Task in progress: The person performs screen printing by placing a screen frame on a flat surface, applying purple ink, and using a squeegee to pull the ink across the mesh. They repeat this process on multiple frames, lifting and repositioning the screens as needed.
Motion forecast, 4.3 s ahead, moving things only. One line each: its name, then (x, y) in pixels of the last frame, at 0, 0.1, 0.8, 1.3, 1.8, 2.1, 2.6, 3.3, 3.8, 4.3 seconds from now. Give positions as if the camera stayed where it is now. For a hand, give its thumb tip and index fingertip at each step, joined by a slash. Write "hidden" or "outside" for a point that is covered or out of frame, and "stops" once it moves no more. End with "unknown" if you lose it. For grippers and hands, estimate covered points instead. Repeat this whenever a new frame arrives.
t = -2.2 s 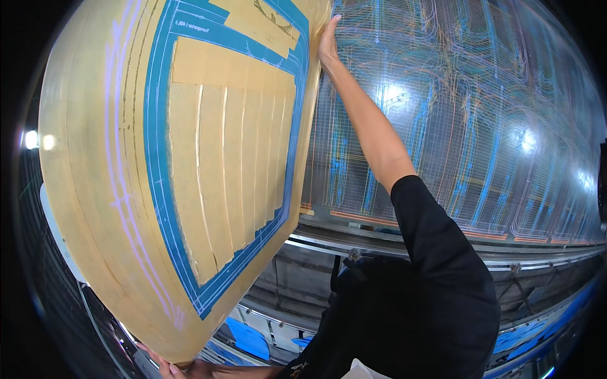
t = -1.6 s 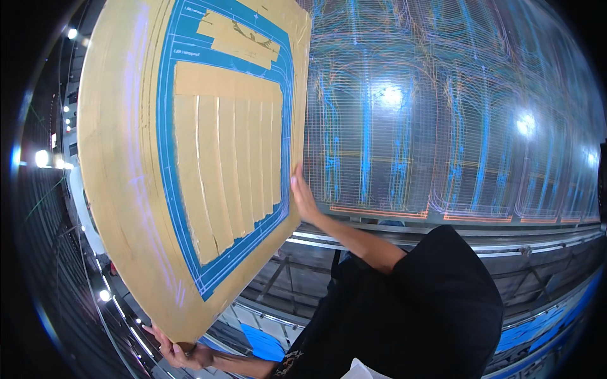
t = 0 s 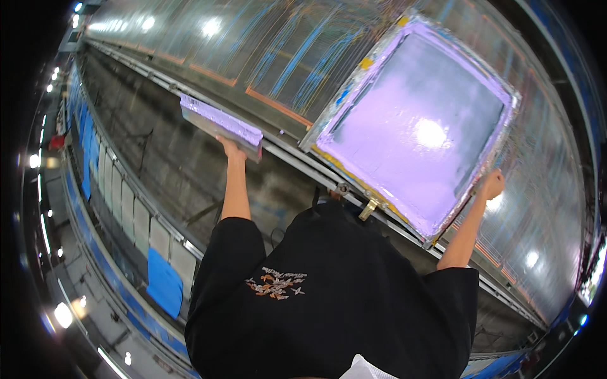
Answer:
screen printing frame with purple ink: (420, 128) (423, 119) (422, 123) (412, 117) stops
wooden squeegee with purple-inked blade: (222, 127) (210, 127) (217, 104) (369, 84) (384, 144) (435, 149) (435, 154) (451, 162) (450, 170) (444, 164)
left hand: (214, 135)/(230, 132) (205, 133)/(219, 126) (206, 117)/(219, 117) (343, 93)/(329, 91) (350, 129)/(352, 108) (263, 125)/(265, 114) (280, 146)/(271, 121) (278, 148)/(274, 126) (284, 115)/(294, 109) (328, 141)/(349, 116)
right hand: (499, 167)/(493, 171) (505, 170)/(501, 174) (500, 173)/(495, 178) (486, 140)/(504, 128) (415, 183)/(424, 178) (442, 188)/(449, 191) (440, 192)/(448, 193) (450, 196)/(456, 200) (448, 205)/(454, 208) (442, 201)/(448, 207)

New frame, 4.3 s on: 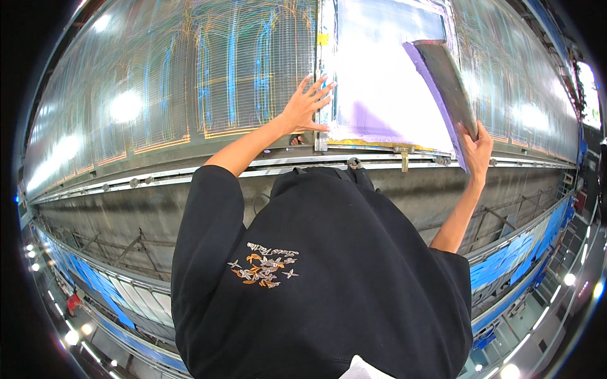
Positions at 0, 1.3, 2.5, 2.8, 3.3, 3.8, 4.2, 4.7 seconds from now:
wooden squeegee with purple-inked blade: (445, 95) (443, 95) (437, 96) stops
left hand: (329, 131)/(330, 98) (277, 149)/(234, 120) (331, 116)/(291, 79) (320, 117)/(285, 78) (285, 140)/(253, 106) (292, 148)/(260, 112) (282, 151)/(257, 112) (253, 152)/(216, 119)
right hand: (462, 125)/(467, 127) (455, 122)/(459, 123) (453, 126)/(458, 126) (451, 128)/(456, 126) (447, 127)/(451, 125) stops

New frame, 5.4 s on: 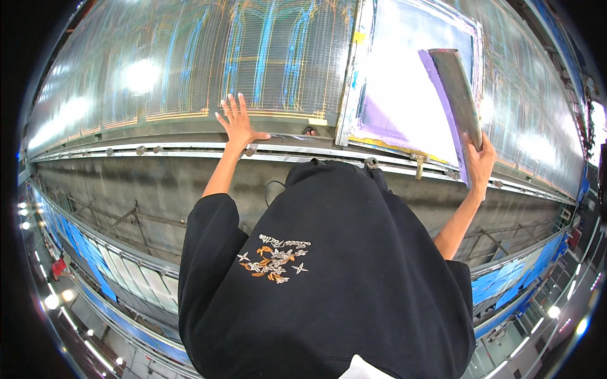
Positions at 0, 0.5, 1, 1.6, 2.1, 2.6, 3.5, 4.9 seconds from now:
screen printing frame with purple ink: (416, 74) (416, 74) (416, 74) (416, 74) (416, 74) (444, 76) (391, 59) (394, 59)
wooden squeegee with purple-inked blade: (456, 104) (460, 111) (465, 117) (496, 113) (477, 102) (501, 109) (459, 82) (459, 91)
left hand: (272, 136)/(240, 94) (289, 138)/(253, 100) (216, 113)/(181, 104) (321, 98)/(324, 103) (335, 84)/(324, 84) (363, 91)/(353, 90) (283, 79)/(268, 82) (318, 71)/(293, 65)
right hand: (467, 134)/(472, 135) (470, 141)/(474, 142) (476, 149)/(480, 152) (503, 112)/(501, 111) (484, 94)/(480, 95) (513, 105)/(506, 105) (468, 80)/(461, 82) (467, 83)/(467, 84)

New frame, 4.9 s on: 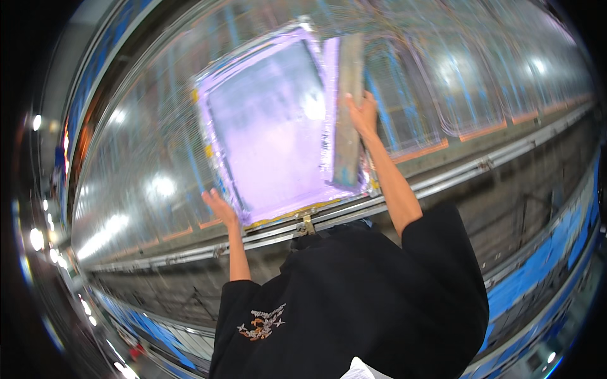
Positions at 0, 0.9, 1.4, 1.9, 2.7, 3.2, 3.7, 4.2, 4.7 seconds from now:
screen printing frame with purple ink: (275, 128) (277, 130) (277, 130) (277, 130) (274, 136) (275, 131) (264, 118) (264, 115) (265, 121)
wooden squeegee with purple-inked blade: (343, 112) (257, 118) (249, 75) (297, 201) (305, 202) (305, 209) (310, 208) (304, 205) (299, 209)
left hand: (213, 195)/(203, 194) (223, 137)/(227, 132) (221, 96)/(222, 90) (263, 218)/(264, 205) (270, 218)/(273, 212) (277, 232)/(271, 218) (268, 231)/(267, 218) (259, 232)/(259, 220) (254, 234)/(256, 221)
right hand: (342, 97)/(351, 94) (298, 105)/(297, 100) (285, 59)/(280, 55) (344, 192)/(331, 182) (352, 76)/(359, 85) (360, 87)/(365, 91) (344, 81)/(349, 86) (340, 79)/(344, 84) (349, 78)/(352, 85)

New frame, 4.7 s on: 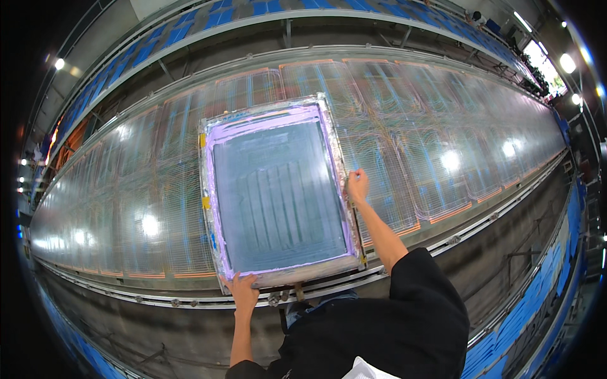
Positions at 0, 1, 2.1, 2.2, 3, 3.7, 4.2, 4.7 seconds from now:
screen printing frame with purple ink: (278, 194) (277, 199) (274, 204) (274, 204) (274, 204) (274, 204) (277, 207) (266, 201)
wooden squeegee with purple-inked blade: (296, 274) (293, 272) (262, 159) (261, 151) (273, 230) (293, 273) (293, 273) (284, 269)
left hand: (252, 290)/(255, 279) (250, 281)/(248, 272) (228, 173)/(222, 165) (228, 166)/(223, 160) (232, 245)/(233, 232) (240, 279)/(243, 272) (246, 285)/(249, 276) (233, 284)/(233, 272)
right hand: (352, 171)/(353, 178) (347, 175)/(351, 178) (295, 150)/(302, 144) (294, 145)/(301, 139) (320, 231)/(314, 218) (344, 191)/(353, 183) (355, 166)/(360, 170) (342, 158)/(345, 164)

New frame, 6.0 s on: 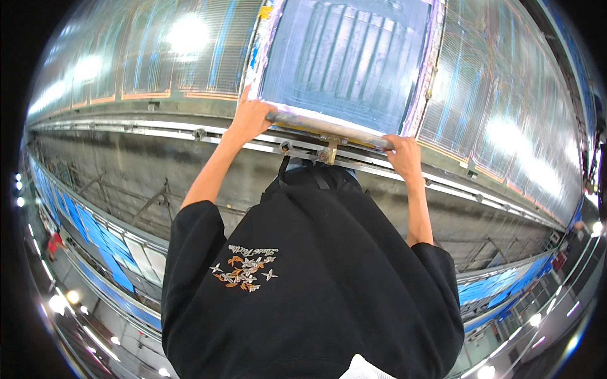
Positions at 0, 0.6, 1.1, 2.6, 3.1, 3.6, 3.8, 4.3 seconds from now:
screen printing frame with purple ink: (349, 52) (349, 52) (349, 52) (347, 33) (335, 31) stops
wooden squeegee with purple-inked blade: (331, 129) (351, 29) outside (337, 128) (315, 122) (319, 106) (317, 120) (329, 42)
left hand: (269, 120)/(275, 110) (289, 28)/(301, 8) outside (266, 134)/(277, 115) (231, 112)/(244, 97) (245, 97)/(247, 89) (232, 104)/(245, 93) (243, 39)/(263, 14)
right hand: (390, 149)/(386, 137) (413, 60)/(407, 41) (416, 7)/outside (463, 53)/(461, 65) (450, 50)/(444, 57) (416, 76)/(433, 58) (378, 153)/(380, 129) (400, 85)/(397, 55)

